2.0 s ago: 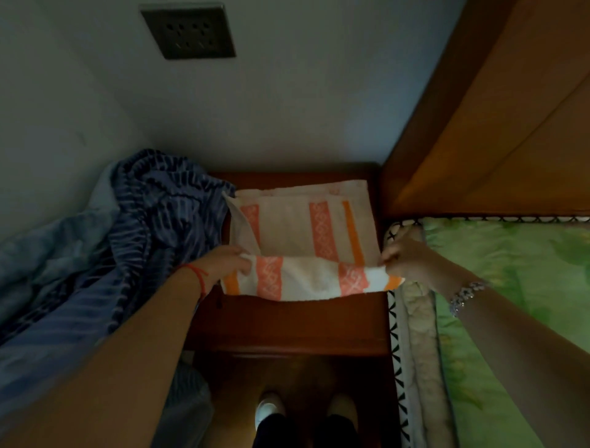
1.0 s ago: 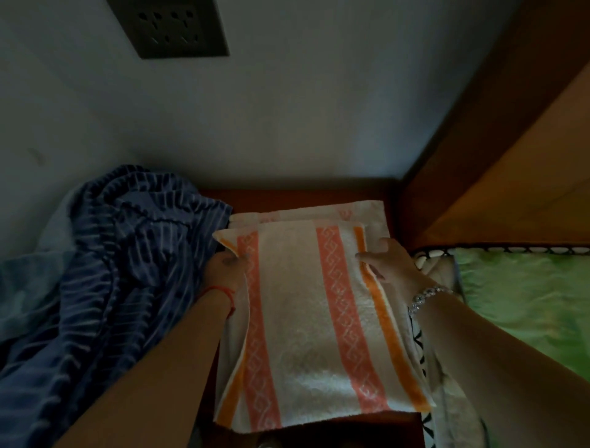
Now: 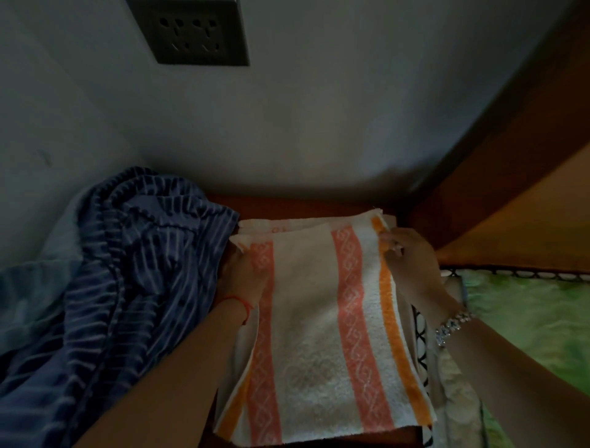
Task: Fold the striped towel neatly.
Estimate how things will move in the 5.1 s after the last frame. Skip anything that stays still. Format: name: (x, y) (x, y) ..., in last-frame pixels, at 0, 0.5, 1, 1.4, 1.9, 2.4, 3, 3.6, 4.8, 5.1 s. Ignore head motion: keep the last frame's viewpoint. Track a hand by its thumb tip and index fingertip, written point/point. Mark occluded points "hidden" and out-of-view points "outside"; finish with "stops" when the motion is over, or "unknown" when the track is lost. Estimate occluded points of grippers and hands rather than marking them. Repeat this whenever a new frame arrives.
orange-striped white towel: (313, 328) (321, 317) (324, 307) (322, 305) (322, 307) (320, 305) (316, 311) (325, 308) (318, 287) (318, 287)
left hand: (264, 261)/(252, 250) (238, 242)/(244, 220) (263, 246)/(251, 211) (281, 295)/(281, 263) (259, 337)/(237, 300) (253, 361)/(232, 360) (209, 347)/(207, 331) (217, 274)/(218, 268) (291, 270)/(287, 238) (289, 276)/(281, 240)
right hand: (390, 245)/(379, 232) (397, 240)/(386, 228) (373, 248)/(381, 225) (371, 305)/(361, 283) (381, 359)/(377, 340) (419, 432)/(400, 392) (418, 396)/(414, 390) (431, 297)/(429, 297) (353, 291)/(359, 256) (356, 290)/(360, 263)

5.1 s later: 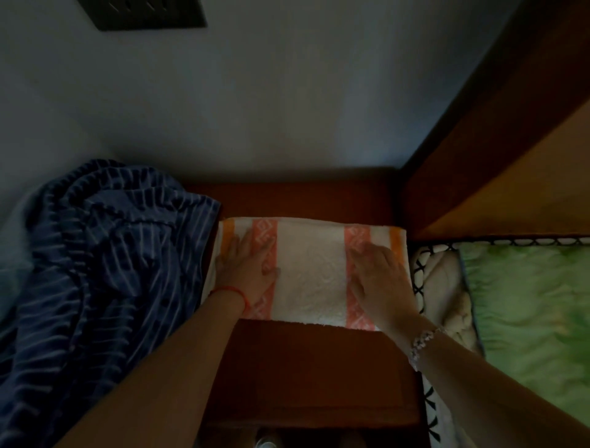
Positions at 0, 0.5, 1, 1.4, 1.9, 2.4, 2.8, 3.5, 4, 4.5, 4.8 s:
orange-striped white towel: (310, 273) (303, 278) (316, 292) (324, 304) (323, 308) (339, 305) (346, 294) (347, 312) (346, 293) stops
left hand: (278, 264)/(267, 227) (254, 282)/(253, 258) (279, 316)/(272, 312) (280, 347)/(247, 339) (271, 350)/(266, 359) (267, 322)/(292, 315) (295, 308)/(295, 301) (301, 277)/(302, 267) (310, 248)/(307, 251) (333, 280)/(328, 247) (331, 275)/(325, 240)
right hand: (350, 273)/(352, 245) (341, 276)/(341, 250) (348, 335)/(340, 298) (376, 398)/(347, 355) (353, 406)/(345, 387) (378, 345)/(387, 352) (397, 316)/(395, 326) (384, 302)/(385, 312) (390, 255)/(390, 269) (361, 280)/(361, 257) (362, 281)/(365, 244)

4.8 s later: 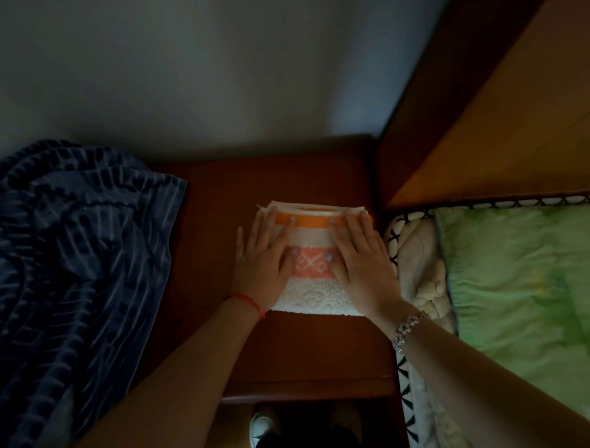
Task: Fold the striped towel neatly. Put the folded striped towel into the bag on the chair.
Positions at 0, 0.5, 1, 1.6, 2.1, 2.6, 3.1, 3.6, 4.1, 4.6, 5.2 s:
orange-striped white towel: (313, 260) (312, 260) (313, 263) (325, 285) outside hidden hidden hidden hidden hidden hidden
left hand: (297, 248)/(292, 213) (258, 229)/(227, 214) (269, 245)/(258, 251) (280, 256)/(283, 266) outside/(519, 275) unknown
right hand: (330, 253)/(334, 215) (345, 246)/(363, 214) (344, 255)/(358, 259) (367, 264)/(369, 269) outside unknown

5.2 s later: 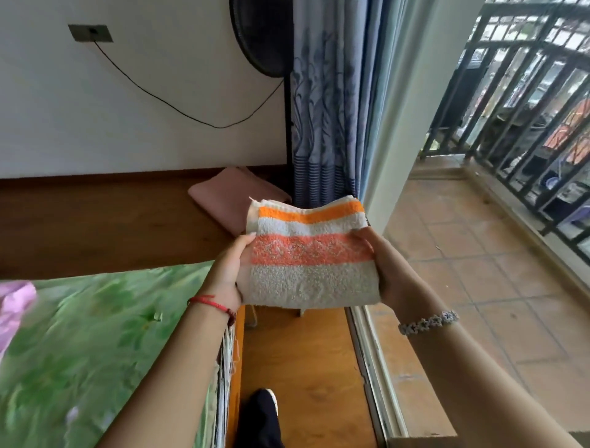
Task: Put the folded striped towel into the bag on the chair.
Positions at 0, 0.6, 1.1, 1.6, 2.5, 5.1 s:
orange-striped white towel: (309, 255) (323, 220) (344, 236) (343, 248) (327, 234) (322, 248)
left hand: (257, 233)/(272, 240) (296, 201)/(303, 205) (325, 219)/(330, 218) (328, 235)/(332, 236) (322, 223)/(322, 232) unknown
right hand: (347, 232)/(340, 235) (351, 206)/(347, 212) (360, 230)/(357, 229) (355, 252)/(357, 240) (333, 229)/(337, 222) (314, 255)/(314, 257)

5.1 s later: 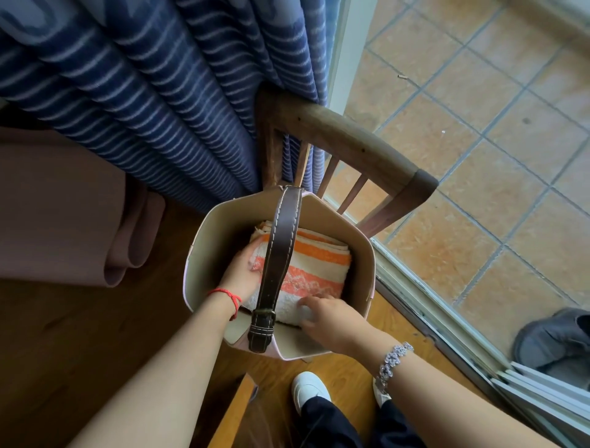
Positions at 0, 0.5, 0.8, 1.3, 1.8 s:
right hand: (302, 317)/(299, 303) (309, 319)/(295, 298) (312, 315)/(293, 294) (353, 301)/(334, 276) (352, 326)/(355, 272)

